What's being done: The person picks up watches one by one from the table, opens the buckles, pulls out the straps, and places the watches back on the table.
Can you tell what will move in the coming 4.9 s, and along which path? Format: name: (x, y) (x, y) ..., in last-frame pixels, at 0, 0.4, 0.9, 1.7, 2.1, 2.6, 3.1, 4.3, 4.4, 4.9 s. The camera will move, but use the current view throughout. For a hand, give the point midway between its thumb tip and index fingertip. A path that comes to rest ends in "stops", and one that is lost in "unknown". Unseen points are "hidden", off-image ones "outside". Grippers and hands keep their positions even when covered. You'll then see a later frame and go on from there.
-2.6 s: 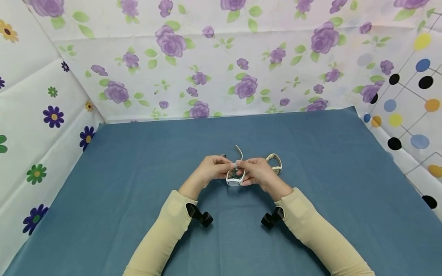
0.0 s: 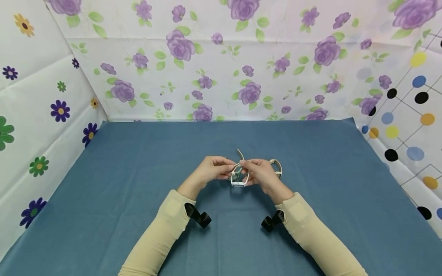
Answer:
white wristwatch: (239, 179) (241, 180) (240, 181) (237, 182) (237, 181) (237, 181) (235, 183) (236, 189) stops
left hand: (232, 165) (234, 165) (234, 165) (235, 166) (234, 167) (234, 165) (235, 166) (237, 171) stops

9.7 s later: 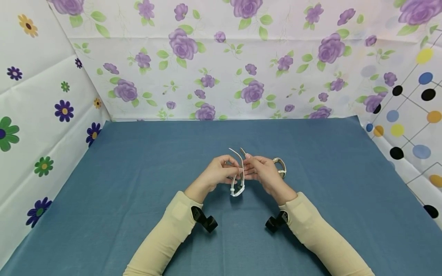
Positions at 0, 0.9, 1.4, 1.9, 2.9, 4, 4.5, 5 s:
white wristwatch: (238, 186) (235, 182) (235, 182) (235, 182) (232, 179) (233, 176) (232, 169) (215, 164)
left hand: (238, 168) (234, 163) (233, 163) (230, 160) (225, 154) (223, 151) (222, 148) (206, 143)
right hand: (241, 159) (236, 166) (235, 167) (235, 169) (235, 169) (237, 165) (237, 158) (220, 153)

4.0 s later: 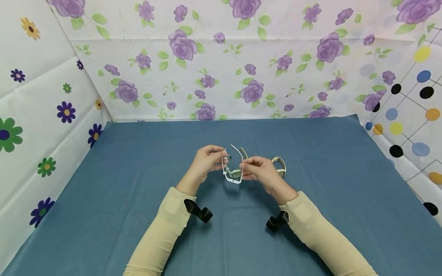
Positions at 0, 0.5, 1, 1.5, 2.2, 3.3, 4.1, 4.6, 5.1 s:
white wristwatch: (233, 175) (232, 168) (214, 162) (200, 161) (194, 168) (196, 167) (199, 168) stops
left hand: (223, 151) (222, 148) (206, 143) (193, 145) (189, 151) (190, 155) (191, 158) (190, 155) (188, 150)
right hand: (237, 164) (237, 157) (221, 152) (206, 153) (201, 160) (203, 161) (203, 164) (203, 163) (205, 157)

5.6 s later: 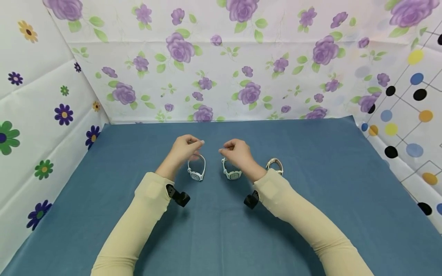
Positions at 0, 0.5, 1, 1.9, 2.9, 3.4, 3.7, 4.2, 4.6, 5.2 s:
beige wristwatch: (275, 166) (275, 166) (275, 166) (275, 169) (274, 174) stops
left hand: (201, 142) (220, 143) (239, 149) (260, 163) (265, 166) stops
right hand: (219, 148) (248, 138) (267, 139) (274, 154) (272, 161) (266, 162) stops

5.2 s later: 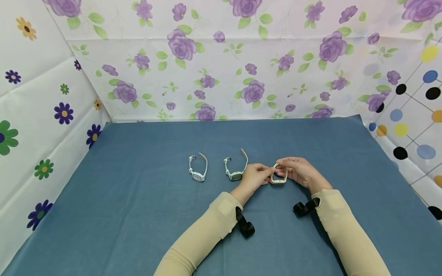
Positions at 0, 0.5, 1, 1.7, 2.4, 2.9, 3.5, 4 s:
beige wristwatch: (279, 176) (280, 176) (279, 177) (278, 179) (276, 179) (273, 184) stops

